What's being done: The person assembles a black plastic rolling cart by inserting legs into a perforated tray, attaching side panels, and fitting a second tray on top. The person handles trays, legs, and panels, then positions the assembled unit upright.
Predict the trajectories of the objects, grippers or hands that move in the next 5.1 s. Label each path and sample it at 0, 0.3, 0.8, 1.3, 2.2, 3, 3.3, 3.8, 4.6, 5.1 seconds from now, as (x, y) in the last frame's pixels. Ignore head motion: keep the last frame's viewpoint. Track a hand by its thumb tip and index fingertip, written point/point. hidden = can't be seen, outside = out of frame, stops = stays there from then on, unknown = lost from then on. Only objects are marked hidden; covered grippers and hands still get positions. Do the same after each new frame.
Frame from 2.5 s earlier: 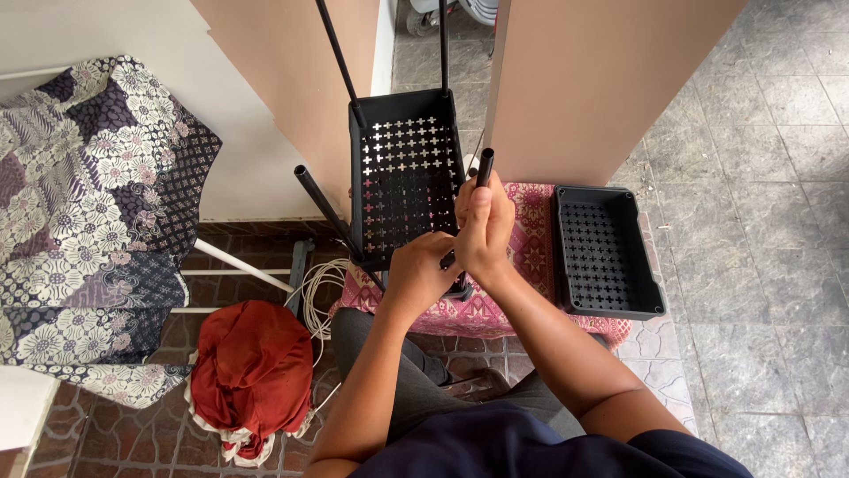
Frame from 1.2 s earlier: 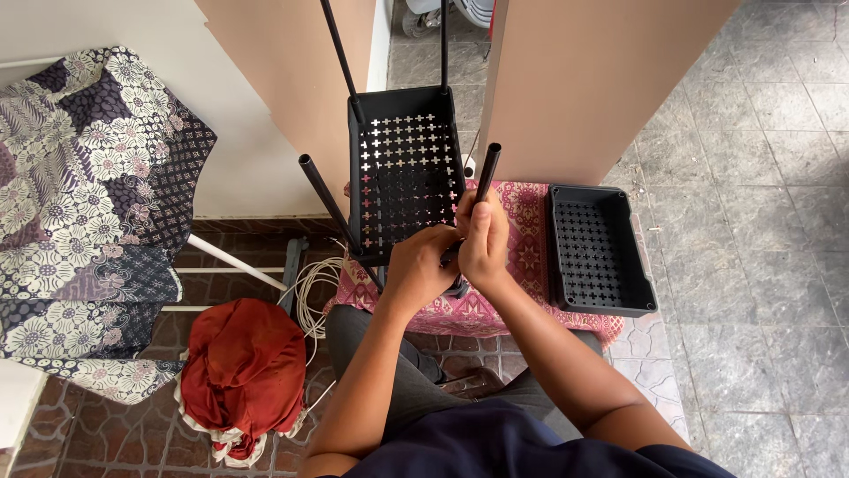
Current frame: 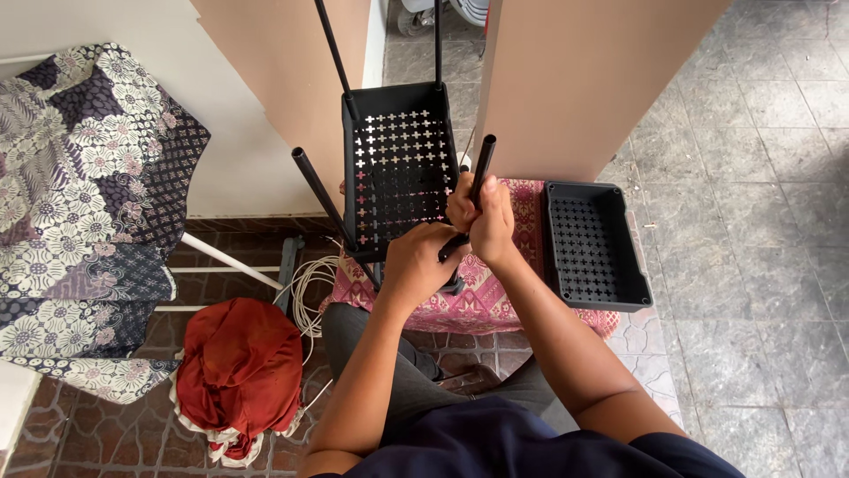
black plastic cart frame with trays and poles: (401, 179) (399, 173) (378, 167) (378, 167) (378, 167) (378, 167) (378, 167) (378, 167) (290, 214) (288, 239)
black perforated plastic tray: (593, 246) (593, 246) (593, 246) (593, 246) (634, 234) (593, 203) (592, 167) outside outside outside
left hand: (468, 249)/(459, 236) (460, 244)/(454, 229) (477, 264)/(470, 236) (558, 283)/(544, 266) (562, 269)/(548, 263) (520, 272)/(511, 263) (524, 268)/(511, 243) (525, 232)/(505, 172) (246, 248)/(221, 238) (260, 261)/(241, 253)
right hand: (495, 179)/(473, 213) (473, 192)/(460, 208) (484, 255)/(488, 226) (620, 272)/(662, 262) (622, 281)/(632, 272) (597, 273)/(599, 264) (594, 270)/(610, 248) (618, 169)/(609, 177) (421, 139)/(423, 137) (373, 162)/(360, 149)

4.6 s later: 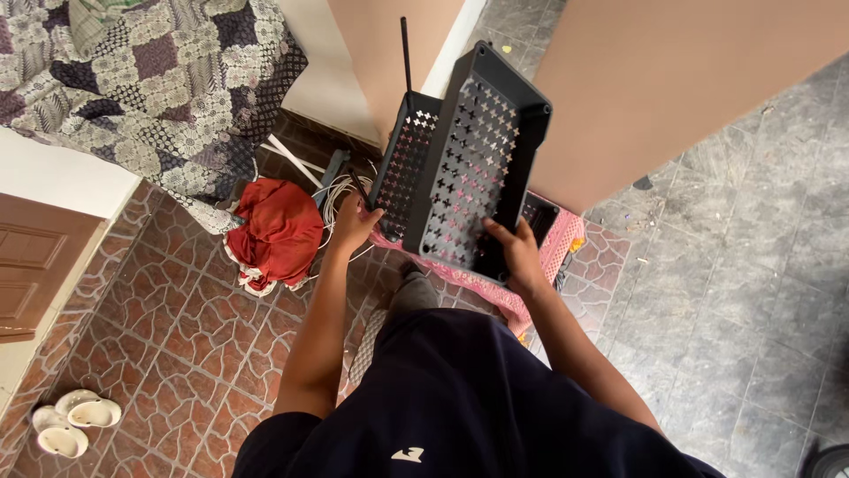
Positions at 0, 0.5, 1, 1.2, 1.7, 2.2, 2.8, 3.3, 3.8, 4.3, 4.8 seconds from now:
black plastic cart frame with trays and poles: (402, 170) (391, 182) (373, 214) (368, 223) (386, 196) (384, 198) (392, 217) (370, 262) (363, 281) (365, 285) (364, 308)
black perforated plastic tray: (478, 166) (439, 138) (420, 123) (405, 141) (427, 114) (418, 123) (442, 70) (425, 97) (415, 119) (413, 142) (412, 158)
left hand: (380, 209)/(370, 196) (379, 209)/(372, 202) (374, 214)/(373, 204) (382, 222)/(374, 204) (391, 237)/(363, 215) (405, 235)/(386, 220) (377, 232)/(350, 226) (354, 252)/(322, 253) (353, 273)/(316, 272) (353, 270)/(319, 269) (352, 284)/(309, 275)
right hand: (489, 222)/(493, 217) (464, 209)/(462, 195) (464, 184)/(461, 159) (462, 173)/(462, 157) (475, 157)/(469, 153) (471, 170)/(460, 163) (468, 115)/(456, 117) (462, 142)/(447, 145) (457, 148)/(446, 142) (457, 156)/(439, 178) (452, 172)/(438, 195)

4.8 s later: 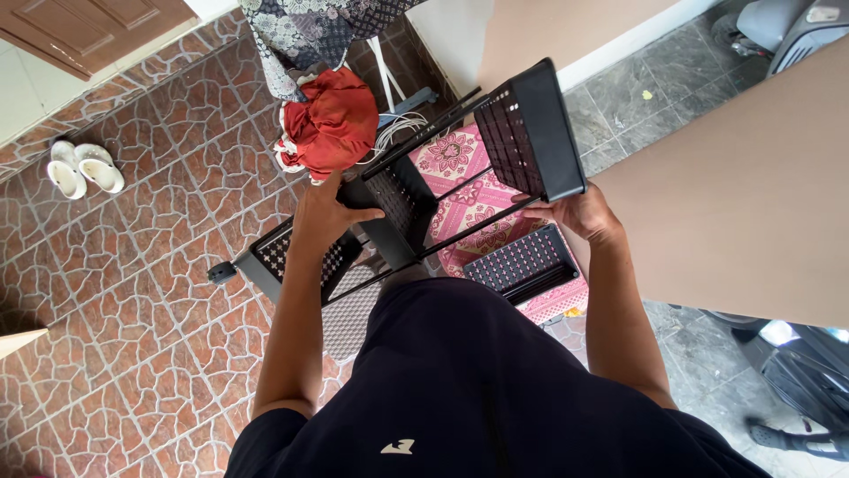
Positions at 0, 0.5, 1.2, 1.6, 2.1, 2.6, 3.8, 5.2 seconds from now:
black plastic cart frame with trays and poles: (381, 219) (364, 246) (319, 284) (310, 303) (309, 307) (308, 317) (303, 317) (305, 306)
black perforated plastic tray: (531, 135) (492, 153) (437, 167) (414, 172) (415, 177) (412, 200) (399, 202) (418, 200)
left hand: (381, 217)/(345, 178) (363, 247)/(326, 220) (312, 280)/(268, 282) (303, 297)/(262, 301) (299, 304)/(257, 313) (302, 308)/(265, 308) (305, 311)/(265, 305) (297, 283)/(264, 297)
right hand: (559, 165)/(525, 175) (524, 181)/(502, 198) (475, 191)/(456, 203) (450, 186)/(435, 199) (451, 194)/(442, 203) (441, 222)/(437, 229) (402, 193)/(402, 190) (400, 176)/(413, 173)

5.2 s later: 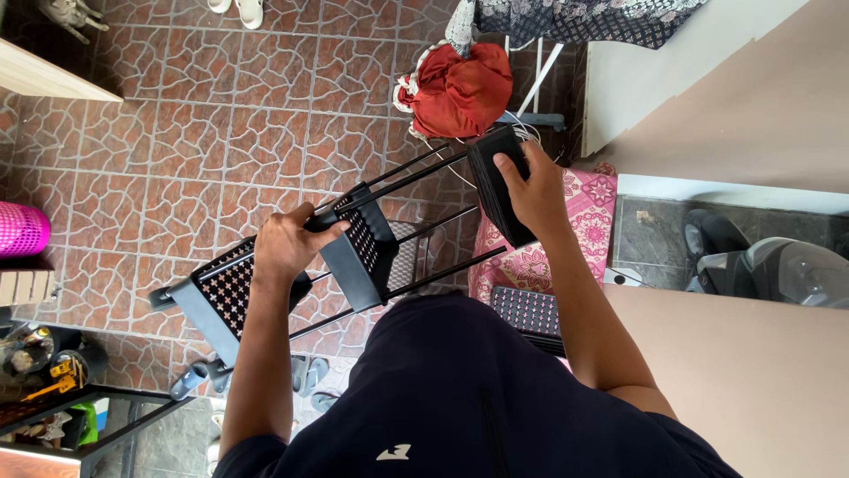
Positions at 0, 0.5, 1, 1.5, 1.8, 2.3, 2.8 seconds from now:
black plastic cart frame with trays and poles: (349, 252) (351, 249) (351, 247) (349, 248) (354, 244) (357, 245) (363, 241)
left hand: (349, 227)/(312, 229) (351, 225)/(311, 227) (351, 222)/(313, 223) (352, 225)/(312, 227) (351, 221)/(315, 223) (355, 219)/(320, 226) (360, 218)/(326, 217)

